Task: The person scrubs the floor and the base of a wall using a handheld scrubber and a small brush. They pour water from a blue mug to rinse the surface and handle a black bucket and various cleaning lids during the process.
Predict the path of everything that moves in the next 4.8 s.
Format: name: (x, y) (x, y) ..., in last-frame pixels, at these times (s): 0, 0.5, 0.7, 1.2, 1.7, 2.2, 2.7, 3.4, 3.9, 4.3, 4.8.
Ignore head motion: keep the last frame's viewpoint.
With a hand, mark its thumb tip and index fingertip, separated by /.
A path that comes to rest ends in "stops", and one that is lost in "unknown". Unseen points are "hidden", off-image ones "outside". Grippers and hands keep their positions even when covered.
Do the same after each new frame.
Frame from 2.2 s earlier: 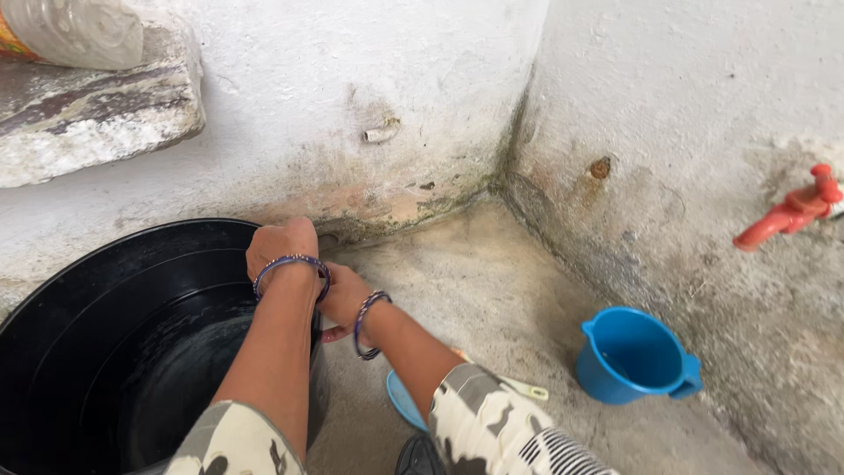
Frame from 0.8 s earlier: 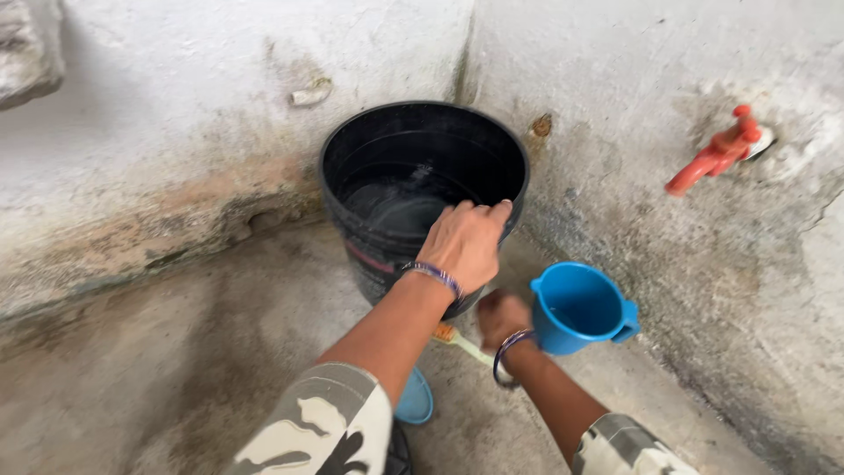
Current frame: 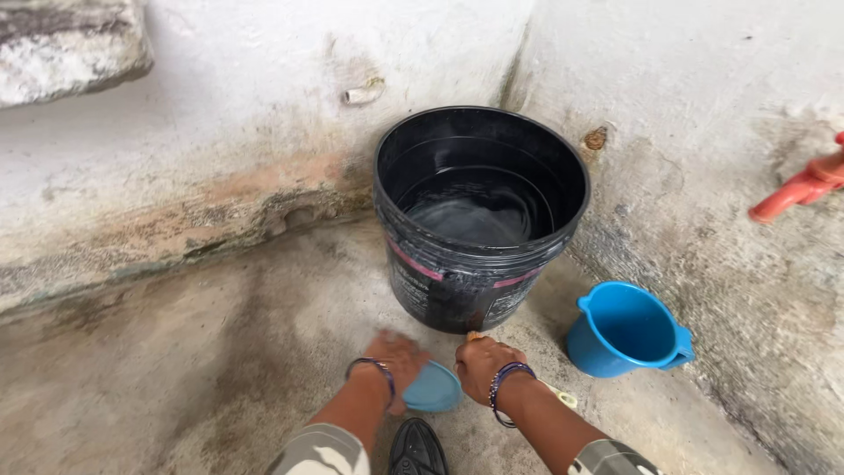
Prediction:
black bucket: (477, 215) (477, 215) (477, 215) (477, 215) (484, 248) (466, 237) (532, 258) (562, 237) stops
blue plastic mug: (626, 330) (626, 330) (649, 329) (666, 256) (529, 227) (492, 244) (539, 268) (512, 214) stops
light blue oval scrubber: (431, 387) (429, 404) (429, 404) (429, 404) (429, 404) (429, 404) (429, 404) (429, 404) (381, 442) (303, 402) (246, 275)
left hand: (390, 412)/(423, 355) (525, 335)/(540, 329) (583, 309)/(606, 304) (506, 206)/(509, 193) (421, 226)/(382, 195) (385, 229)/(358, 215) (467, 255)/(424, 245) (386, 363)/(401, 336) outside/(388, 405) (311, 429)/(288, 372) (224, 332)/(222, 263)
right hand: (461, 367)/(463, 368) (587, 340)/(613, 293) (622, 345)/(617, 341) (607, 196)/(618, 196) (521, 239)/(516, 228) (499, 232)/(519, 242) (575, 249)/(594, 259) (463, 238)/(452, 230) (385, 306)/(360, 306) (345, 291)/(328, 286) (293, 266)/(291, 247)

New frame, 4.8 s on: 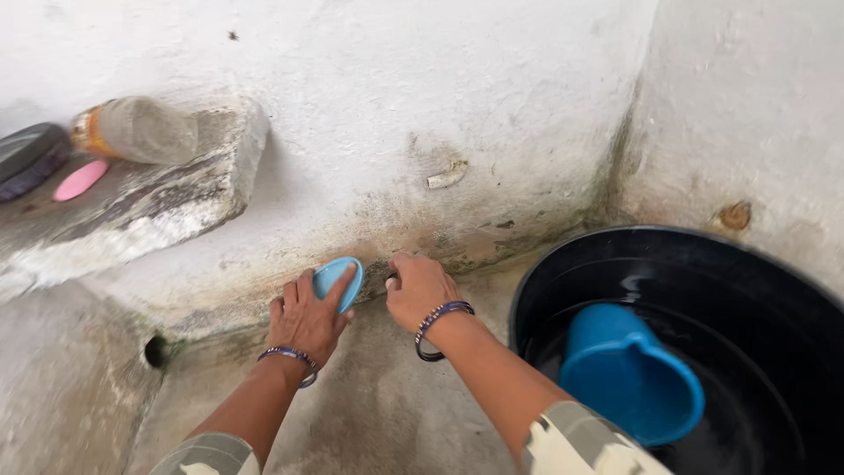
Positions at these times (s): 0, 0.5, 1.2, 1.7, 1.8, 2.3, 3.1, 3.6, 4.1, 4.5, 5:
light blue oval scrubber: (336, 282) (354, 214) (367, 229) (410, 208) (441, 229) (465, 304) stops
black scrub brush with green bristles: (475, 472) (475, 472) (475, 472) (475, 472) (475, 472) (475, 472) (475, 472) (364, 221) (340, 189) (332, 220) (295, 219)
left hand: (346, 318)/(352, 270) (347, 240)/(386, 229) (347, 247)/(392, 233) (422, 225)/(440, 198) (438, 255)/(448, 224) (465, 318)/(477, 300) (465, 340)/(466, 323) (381, 250)/(405, 228) (357, 214)/(388, 197) (321, 239)/(375, 233) (292, 239)/(332, 230)
right hand: (390, 279)/(394, 266) (434, 231)/(444, 226) (460, 275)/(462, 262) (469, 266)/(471, 253) (470, 270)/(473, 261) (469, 304)/(470, 300) (455, 318)/(456, 312) (417, 275)/(415, 243) (424, 276)/(422, 240) (388, 272)/(386, 235) (381, 278)/(377, 243)

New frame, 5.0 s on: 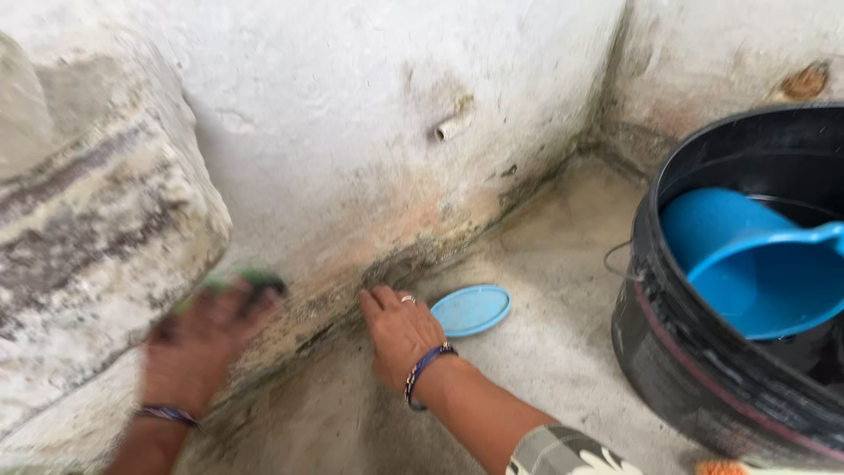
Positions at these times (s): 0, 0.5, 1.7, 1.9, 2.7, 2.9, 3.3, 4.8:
blue plastic mug: (749, 264) (749, 264) (749, 264) (749, 264) (843, 435) outside (419, 358) (314, 438)
black scrub brush with green bristles: (231, 297) (332, 226) (491, 375) (575, 459) outside stops
left hand: (207, 322)/(275, 289) (312, 264)/(368, 225) (483, 403)/(484, 362) outside/(549, 412) (649, 313)/(644, 295) (611, 278)/(611, 271) (325, 307)/(347, 300) (281, 374)/(289, 381)
right hand: (388, 346)/(367, 295) (414, 327)/(408, 265) (561, 316)/(541, 281) (717, 328)/(689, 307) outside/(797, 400) outside (369, 309)/(387, 297) (269, 418)/(287, 401)

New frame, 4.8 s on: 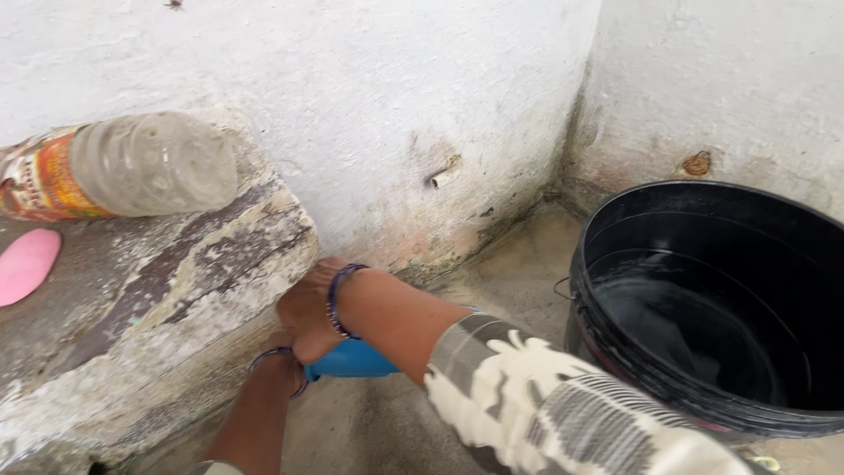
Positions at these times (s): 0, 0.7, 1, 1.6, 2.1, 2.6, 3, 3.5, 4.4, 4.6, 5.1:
black bucket: (712, 310) (712, 310) (712, 310) (724, 324) (546, 318) (546, 318) (546, 318) (546, 318) (546, 318) (546, 318) hidden
blue plastic mug: (351, 359) (623, 202) (683, 285) (617, 313) (687, 277) (582, 247) (487, 338) (402, 447) outside outside outside
black scrub brush with green bristles: (509, 415) (509, 415) (509, 415) (509, 415) (533, 375) (466, 392) (360, 455) outside outside outside outside
left hand: (307, 339)/(314, 345) (501, 234)/(501, 245) (537, 213)/(530, 233) (515, 254)/(511, 266) (534, 423)/(535, 351) (492, 393)/(458, 369) (391, 445)/(352, 428) outside outside outside outside
right hand: (317, 348)/(327, 339) (651, 166)/(650, 167) (636, 247)/(634, 229) (578, 341)/(560, 322) (668, 262)/(658, 238) (574, 221)/(588, 202) (463, 351)/(461, 338) outside outside outside outside

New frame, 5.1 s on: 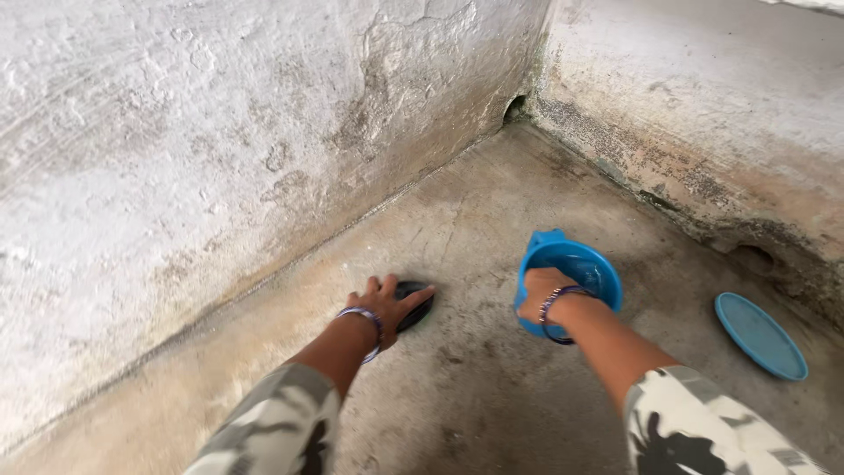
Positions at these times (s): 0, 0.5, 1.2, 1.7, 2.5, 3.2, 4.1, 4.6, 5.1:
blue plastic mug: (568, 284) (454, 290) (195, 446) (119, 474) (128, 473) stops
black scrub brush with green bristles: (402, 305) (344, 365) outside outside outside outside outside outside outside
left hand: (385, 338)/(434, 289) (332, 410)/(377, 341) outside outside outside outside outside outside outside
right hand: (524, 310)/(538, 299) (428, 315)/(426, 310) (224, 466)/(234, 457) (120, 473)/(152, 468) outside outside outside outside outside

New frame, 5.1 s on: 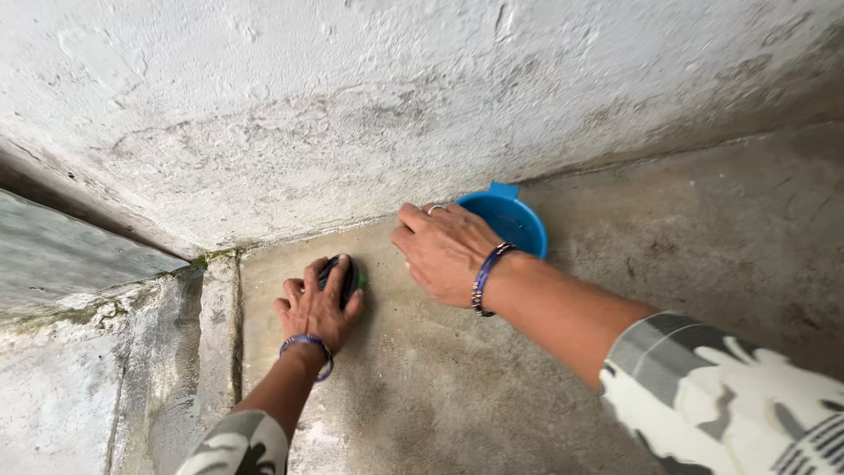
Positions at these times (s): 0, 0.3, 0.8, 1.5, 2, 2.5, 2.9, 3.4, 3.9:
blue plastic mug: (506, 224) (495, 244) (556, 209) (629, 202) (629, 202) (629, 202) (629, 202) (629, 202) (675, 190)
black scrub brush with green bristles: (336, 281) (409, 306) (397, 310) (467, 407) (409, 436) (341, 436) (391, 323) (514, 303) (524, 276)
left hand: (360, 298)/(345, 259) (437, 319)/(413, 281) (426, 309)/(394, 285) (488, 417)/(467, 365) (434, 451)/(414, 405) (368, 439)/(335, 408) (418, 349)/(396, 319) (535, 318)/(516, 278) (548, 296)/(527, 256)
right hand: (418, 268)/(411, 250) (535, 300)/(518, 277) (550, 260)/(552, 251) (477, 328)/(471, 324) (468, 351)/(457, 350) (450, 361)/(432, 363) (443, 345)/(429, 339) (532, 255)/(511, 201) (578, 244)/(570, 242)

